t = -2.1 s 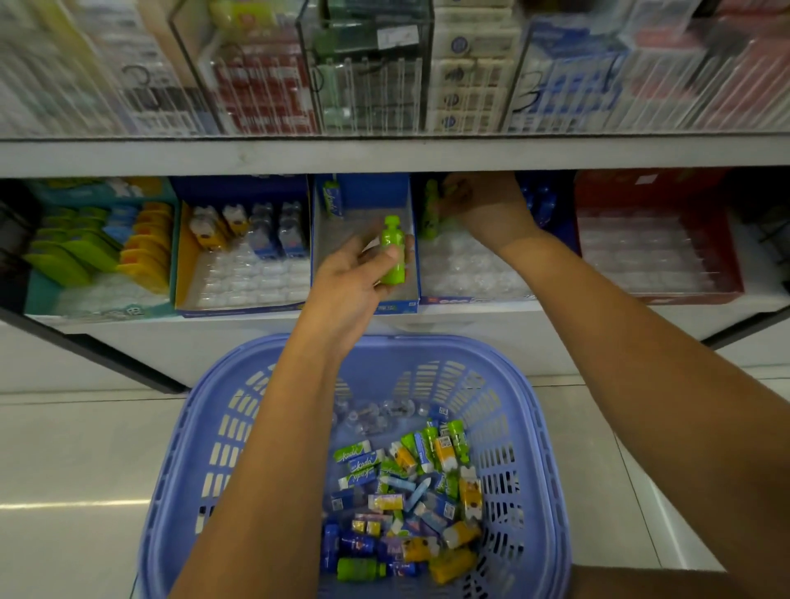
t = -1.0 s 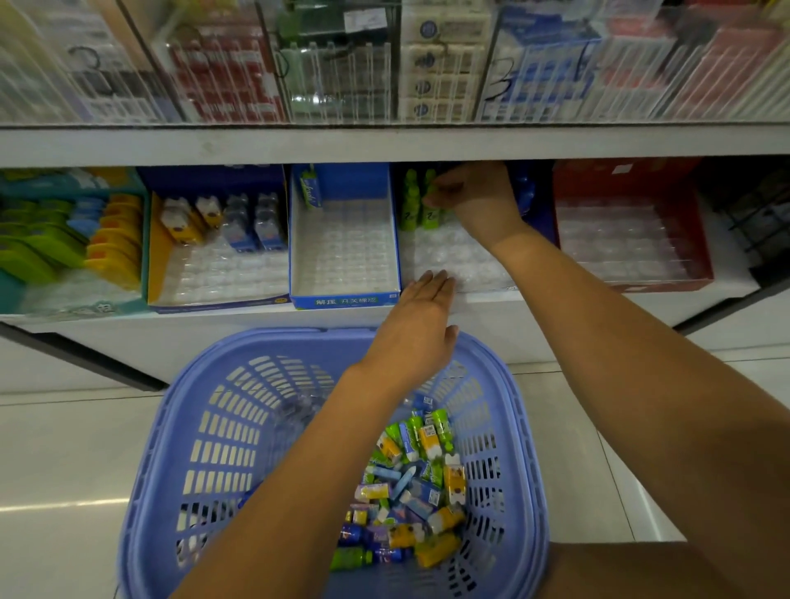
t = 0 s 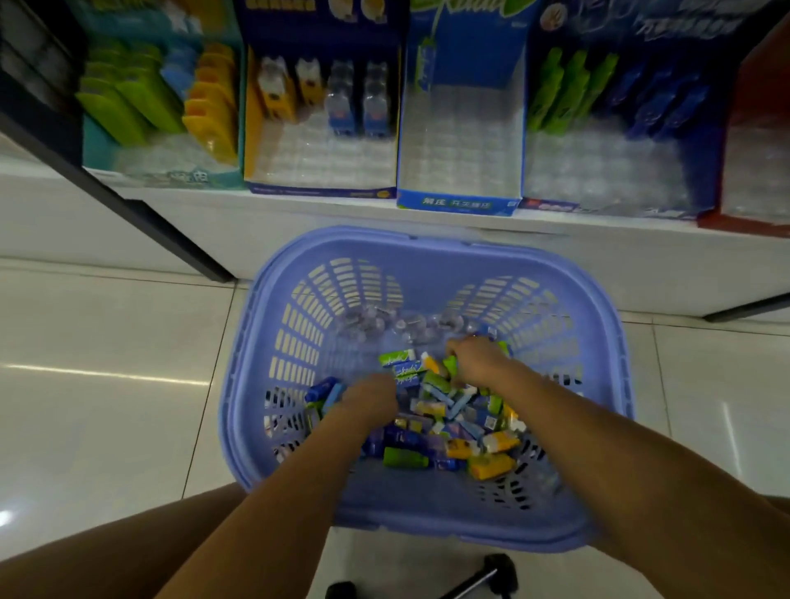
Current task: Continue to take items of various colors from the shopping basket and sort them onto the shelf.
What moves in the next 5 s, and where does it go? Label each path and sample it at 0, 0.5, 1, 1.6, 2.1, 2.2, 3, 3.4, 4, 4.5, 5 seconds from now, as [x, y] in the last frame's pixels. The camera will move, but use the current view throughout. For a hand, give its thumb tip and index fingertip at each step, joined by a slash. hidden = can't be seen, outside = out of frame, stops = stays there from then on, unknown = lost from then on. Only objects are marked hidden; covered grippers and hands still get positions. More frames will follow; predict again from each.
green bottle-shaped item: hidden [475, 355] [531, 273] [610, 98] [597, 106] [597, 106] hidden hidden [596, 104] stops
green bottle-shaped item: hidden hidden [457, 342] [518, 222] [528, 188] [541, 186] [573, 104] [541, 123] stops
left hand: [390, 399]/[386, 394] [450, 373]/[450, 353] [463, 343]/[440, 350] [502, 235]/[507, 233] [502, 198]/[518, 197] [517, 197]/[533, 194] [570, 245]/[564, 185] [557, 257]/[562, 186] [407, 385]/[406, 379] [365, 405]/[361, 403] [395, 394]/[392, 390]
right hand: [457, 380]/[451, 353] [471, 350]/[474, 349] [545, 276]/[534, 258] [610, 103]/[611, 104] [594, 117]/[592, 81] [598, 112]/[594, 76] [575, 97]/[581, 76] [538, 117]/[544, 92] [482, 357]/[495, 356] [486, 417]/[485, 423] [469, 331]/[464, 325]

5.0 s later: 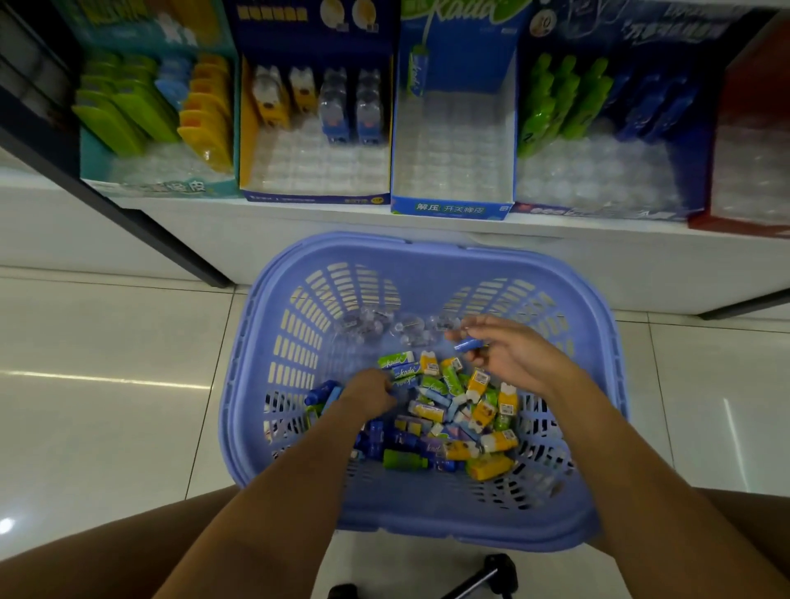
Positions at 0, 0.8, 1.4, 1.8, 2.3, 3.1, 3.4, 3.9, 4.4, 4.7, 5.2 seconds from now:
blue clear-capped eraser: [469, 345] [405, 114] [369, 137] hidden hidden [369, 136] stops
blue clear-capped eraser: hidden [321, 209] [270, 220] [288, 201] [334, 133] stops
yellow and white eraser: hidden hidden hidden hidden hidden hidden hidden [472, 370] [444, 290] [339, 136] [291, 99]
yellow and white eraser: hidden hidden hidden hidden hidden hidden hidden [434, 351] [388, 282] [274, 222] [229, 209]
left hand: [394, 395]/[391, 392] [313, 203]/[334, 232] [246, 201]/[294, 225] [271, 176]/[314, 196] [342, 220]/[324, 179] [393, 300]/[398, 298] [422, 360]/[419, 375] [434, 355]/[428, 362] [388, 279]/[397, 288] [267, 205]/[293, 218] [212, 206]/[235, 189]
right hand: [465, 333]/[460, 327] [408, 120]/[391, 89] [367, 135]/[364, 105] [284, 191]/[266, 162] [330, 126]/[332, 107] [449, 331]/[461, 327] [472, 392]/[475, 359] [475, 372]/[474, 375] [426, 308]/[407, 276] [344, 140]/[349, 127] [301, 86]/[307, 72]

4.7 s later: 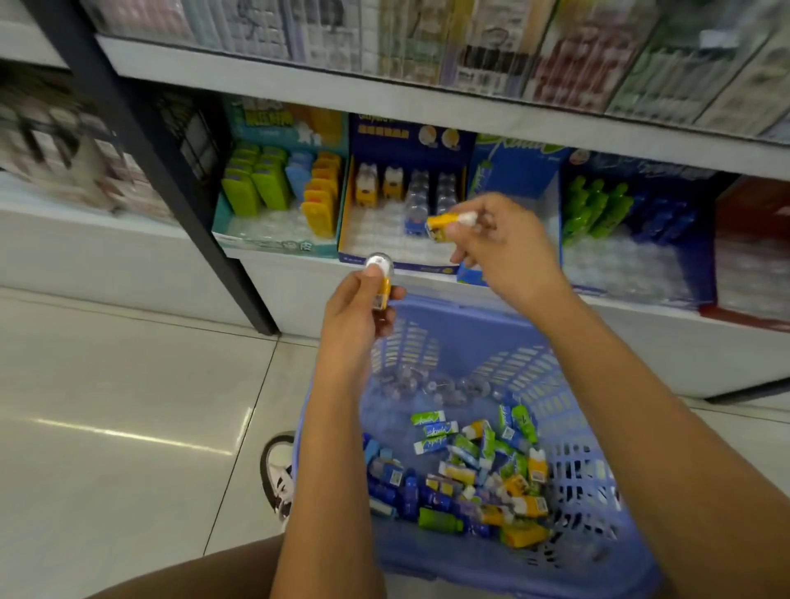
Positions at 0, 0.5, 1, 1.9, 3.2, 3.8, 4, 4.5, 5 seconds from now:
yellow and white eraser: [449, 222] [390, 189] hidden hidden [392, 190] stops
yellow and white eraser: [379, 280] [341, 267] [353, 254] [362, 199] stops
yellow and white eraser: hidden hidden hidden hidden [516, 413] [517, 333] [472, 264] [389, 202] hidden
yellow and white eraser: hidden hidden hidden hidden hidden [484, 376] [432, 319] [355, 292] [365, 280]
left hand: [375, 267]/[394, 278] [328, 263]/[347, 252] [365, 261]/[344, 231] [385, 281]/[367, 246] [473, 427]/[472, 417] [487, 374]/[489, 388] [442, 310]/[445, 331] [384, 285]/[382, 304] [381, 288]/[372, 298]
right hand: [446, 225]/[450, 216] [395, 181]/[398, 171] [371, 194]/[374, 186] [364, 189]/[365, 186] [525, 411]/[505, 391] [526, 332]/[513, 311] [488, 260]/[495, 242] [393, 194]/[389, 183] [343, 240]/[332, 219]

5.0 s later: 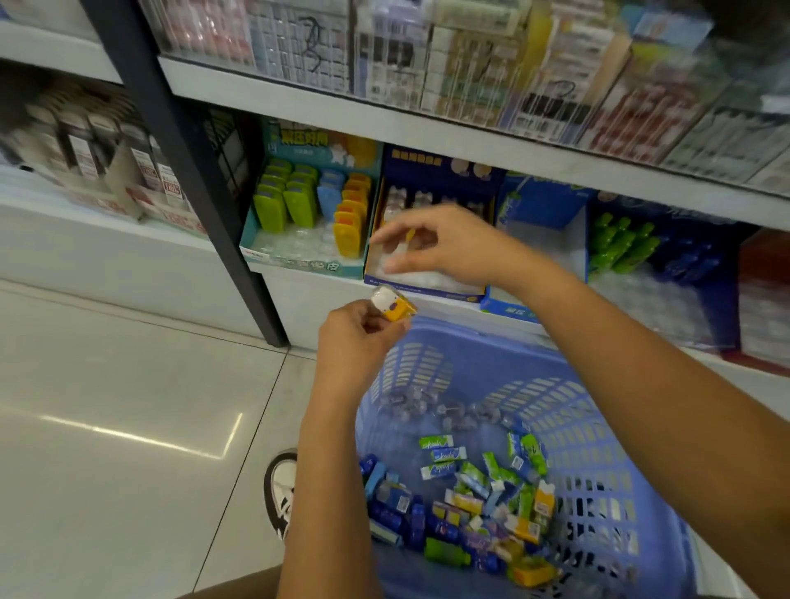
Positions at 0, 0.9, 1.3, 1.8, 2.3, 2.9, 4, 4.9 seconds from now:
yellow and white eraser: [393, 305] [389, 235] stops
yellow and white eraser: hidden hidden hidden hidden [531, 426] [501, 291] [417, 240] [417, 240]
yellow and white eraser: hidden hidden hidden hidden [512, 503] [449, 342] [390, 287] [387, 248]
left hand: [409, 314]/[399, 323] [414, 307]/[398, 269] [465, 423]/[457, 439] [514, 539]/[491, 529] [515, 505]/[498, 513] [453, 349]/[464, 341] [396, 303]/[385, 275] [394, 304]/[381, 273]
right hand: [379, 266]/[368, 244] [392, 222]/[391, 209] [497, 437]/[511, 439] [523, 526]/[523, 528] [533, 436]/[512, 412] [495, 281]/[490, 266] [398, 227]/[402, 215] [387, 238]/[386, 231]

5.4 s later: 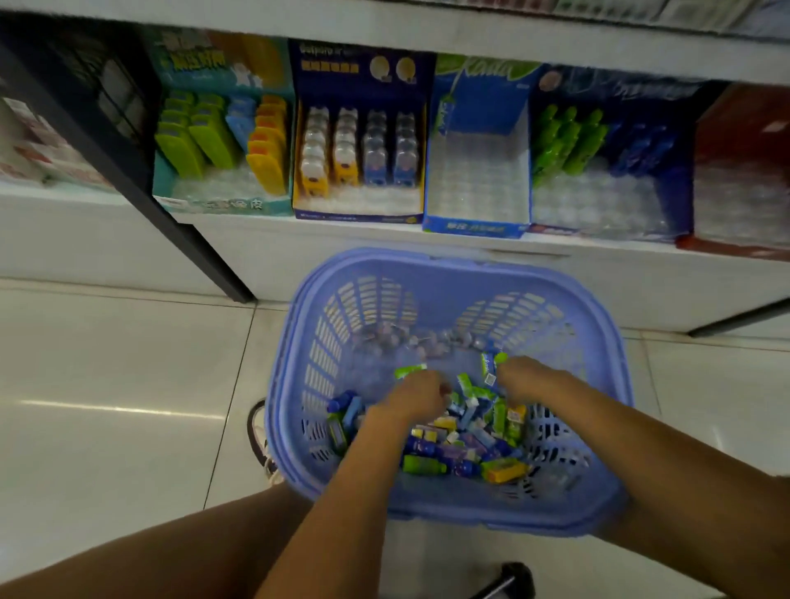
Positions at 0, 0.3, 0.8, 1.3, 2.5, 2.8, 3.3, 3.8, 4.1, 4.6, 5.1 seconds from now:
blue clear-capped eraser: hidden hidden hidden [474, 344] [397, 182] [400, 179] [405, 179] hidden hidden hidden [406, 181]
yellow and white eraser: hidden hidden [438, 390] [412, 347] [333, 233] [333, 236] [331, 233] [347, 218] [351, 161] [346, 178] [346, 178]
left hand: [442, 395]/[441, 402] [431, 444]/[423, 444] [444, 395]/[442, 400] [428, 345]/[415, 357] [322, 233]/[337, 222] [309, 231]/[336, 224] [310, 230]/[335, 217] [360, 215]/[345, 187] [353, 229]/[335, 196] [350, 234]/[337, 200] [406, 379]/[407, 386]
right hand: [516, 397]/[518, 398] [519, 410]/[512, 400] [491, 382]/[494, 383] [471, 347]/[470, 348] [397, 179]/[396, 154] [400, 168]/[401, 153] [407, 166]/[414, 155] [343, 198]/[350, 198] [353, 148]/[347, 132] [343, 164]/[339, 150] [462, 357]/[465, 347]

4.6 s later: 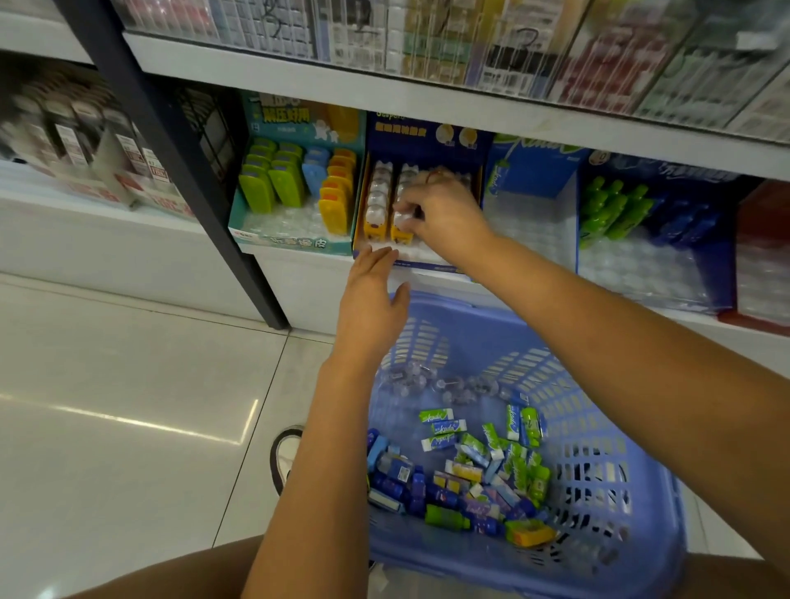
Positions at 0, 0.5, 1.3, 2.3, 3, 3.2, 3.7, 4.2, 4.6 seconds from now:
green and blue Kada pack: hidden hidden [502, 405] [563, 207] [498, 181] stops
green and blue Kada pack: [439, 442] hidden hidden [512, 278] [471, 274] [480, 268] [549, 193] [533, 175] [535, 179]
left hand: [403, 278]/[393, 245] [435, 423]/[436, 430] [424, 446]/[421, 432] [487, 289]/[486, 298] [464, 292]/[457, 293] [472, 287]/[460, 288] [491, 276]/[470, 242] [467, 291]/[464, 254] [476, 286]/[475, 268]
right hand: [403, 214]/[399, 201] [493, 406]/[495, 396] [495, 398]/[505, 410] [559, 208]/[569, 194] [507, 184]/[504, 173] [506, 183]/[505, 172] [548, 189]/[549, 180] [526, 164]/[532, 161] [522, 177]/[529, 172]

